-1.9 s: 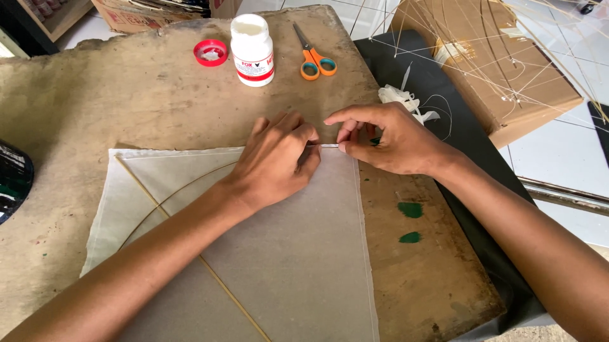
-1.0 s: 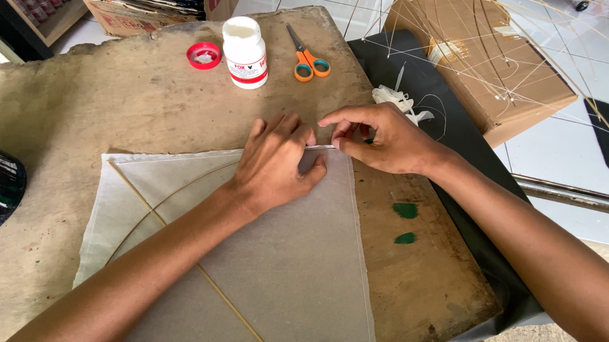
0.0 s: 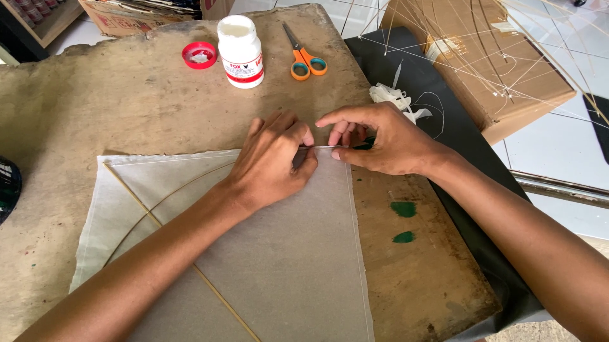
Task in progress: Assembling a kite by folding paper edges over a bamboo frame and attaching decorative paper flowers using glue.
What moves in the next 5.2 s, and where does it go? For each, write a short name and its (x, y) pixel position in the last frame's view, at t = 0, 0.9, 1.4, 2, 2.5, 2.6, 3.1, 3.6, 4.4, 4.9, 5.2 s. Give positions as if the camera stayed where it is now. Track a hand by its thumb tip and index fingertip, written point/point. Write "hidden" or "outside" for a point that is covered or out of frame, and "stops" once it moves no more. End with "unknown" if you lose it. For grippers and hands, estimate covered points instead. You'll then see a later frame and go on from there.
left hand: (310, 153)/(306, 148) (311, 154)/(308, 151) (313, 156)/(314, 146) (310, 155)/(318, 155) (309, 154)/(317, 151) (305, 155)/(315, 150) (296, 156)/(306, 148) (287, 157)/(299, 150) (290, 149)/(291, 156) (289, 152)/(291, 161) (288, 151)/(290, 161)
right hand: (338, 155)/(315, 127) (338, 154)/(316, 132) (350, 152)/(315, 120) (367, 149)/(316, 115) (367, 150)/(316, 117) (367, 150)/(317, 116) (342, 155)/(313, 118) (339, 157)/(314, 119) (339, 157)/(310, 120) (341, 155)/(303, 122) (341, 157)/(301, 122)

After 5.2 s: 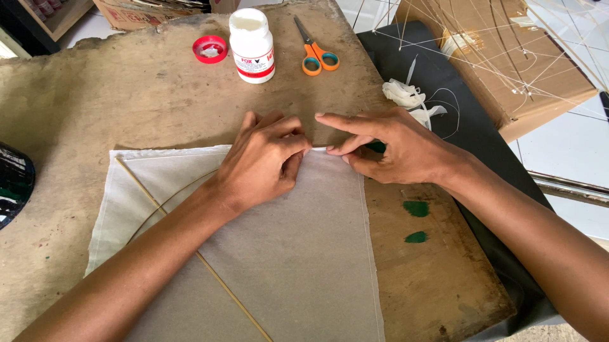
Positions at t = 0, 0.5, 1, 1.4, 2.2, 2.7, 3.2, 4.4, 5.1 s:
left hand: (299, 148)/(300, 158) (297, 148)/(297, 160) (296, 149)/(297, 160) (295, 150)/(298, 161) (293, 151)/(298, 161) (295, 149)/(299, 161) (294, 151)/(298, 161) (294, 158)/(299, 164) (270, 159)/(283, 146)
right hand: (353, 155)/(313, 119) (356, 159)/(320, 120) (353, 158)/(317, 116) (362, 154)/(325, 113) (370, 153)/(324, 111) (366, 154)/(322, 113) (357, 161)/(318, 119) (347, 165)/(304, 120) (350, 162)/(311, 118)

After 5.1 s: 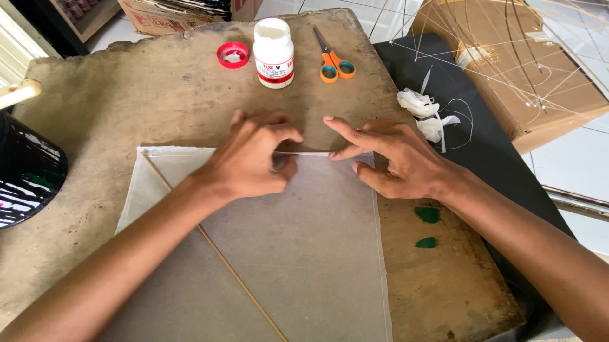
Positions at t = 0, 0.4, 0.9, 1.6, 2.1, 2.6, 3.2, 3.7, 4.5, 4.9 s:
left hand: (287, 161)/(300, 148) (278, 155)/(283, 152) (287, 153)/(291, 148) (278, 157)/(286, 154) (270, 155)/(286, 148) (271, 156)/(282, 147) (270, 155)/(277, 155) (270, 153)/(274, 159) (267, 153)/(279, 159) (266, 155)/(279, 161)
right hand: (364, 167)/(329, 123) (346, 165)/(325, 117) (313, 161)/(294, 106) (317, 154)/(292, 116) (317, 153)/(290, 115) (317, 153)/(300, 114) (322, 152)/(297, 116) (322, 150)/(295, 117) (322, 152)/(294, 119) (321, 152)/(293, 123)

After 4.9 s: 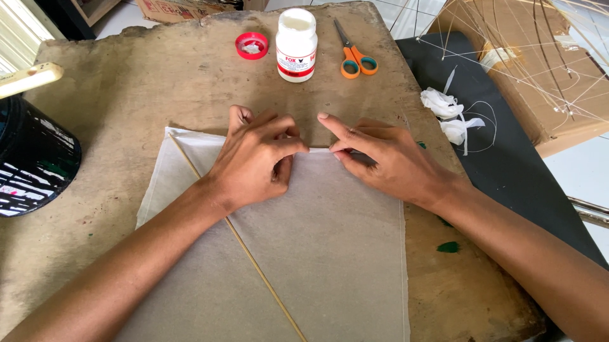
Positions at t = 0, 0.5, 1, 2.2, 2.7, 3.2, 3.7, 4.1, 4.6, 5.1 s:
left hand: (286, 151)/(300, 158) (285, 152)/(301, 158) (285, 150)/(297, 160) (286, 151)/(296, 161) (286, 151)/(299, 157) (287, 160)/(296, 154) (241, 154)/(259, 151) (203, 156)/(224, 148) (175, 151)/(201, 142) (166, 152)/(192, 145)
right hand: (344, 151)/(319, 119) (342, 150)/(314, 119) (344, 156)/(313, 122) (383, 160)/(339, 117) (355, 172)/(314, 131) (339, 166)/(312, 115) (327, 163)/(307, 111) (296, 159)/(278, 106) stops

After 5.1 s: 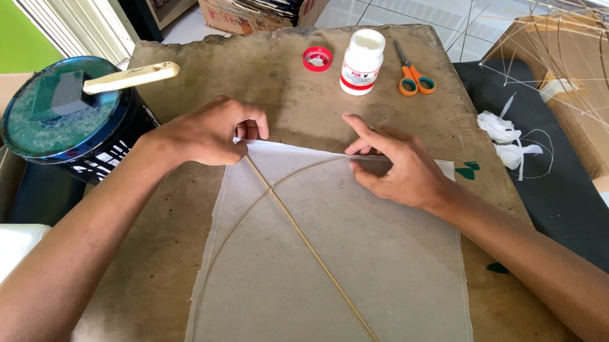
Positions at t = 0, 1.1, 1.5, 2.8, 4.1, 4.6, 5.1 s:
left hand: (242, 145)/(262, 142) (250, 157)/(273, 147) (247, 148)/(262, 144) (304, 164)/(310, 147) (315, 160)/(314, 157) (315, 161)/(311, 159) (317, 159)/(310, 161)
right hand: (356, 166)/(345, 116) (348, 160)/(337, 122) (352, 159)/(341, 124) (359, 160)/(344, 123) (360, 159)/(340, 133) stops

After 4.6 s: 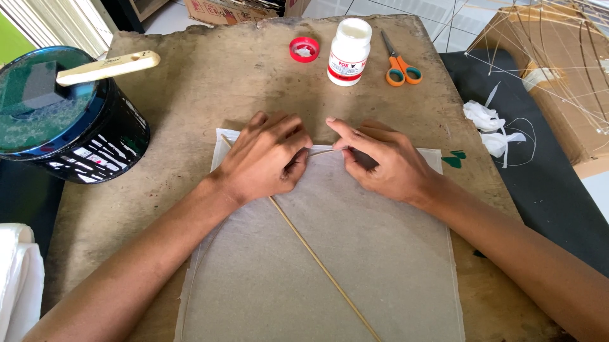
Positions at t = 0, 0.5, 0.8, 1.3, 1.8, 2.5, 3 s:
left hand: (302, 153)/(298, 152) (304, 152)/(297, 154) (304, 151)/(298, 156) (305, 151)/(297, 157) (299, 155)/(301, 161) (297, 156)/(302, 160) (281, 159)/(301, 144)
right hand: (349, 150)/(326, 123) (349, 149)/(326, 123) (350, 150)/(325, 122) (351, 154)/(326, 124) (358, 161)/(325, 124) (361, 169)/(330, 130) (342, 168)/(319, 118)

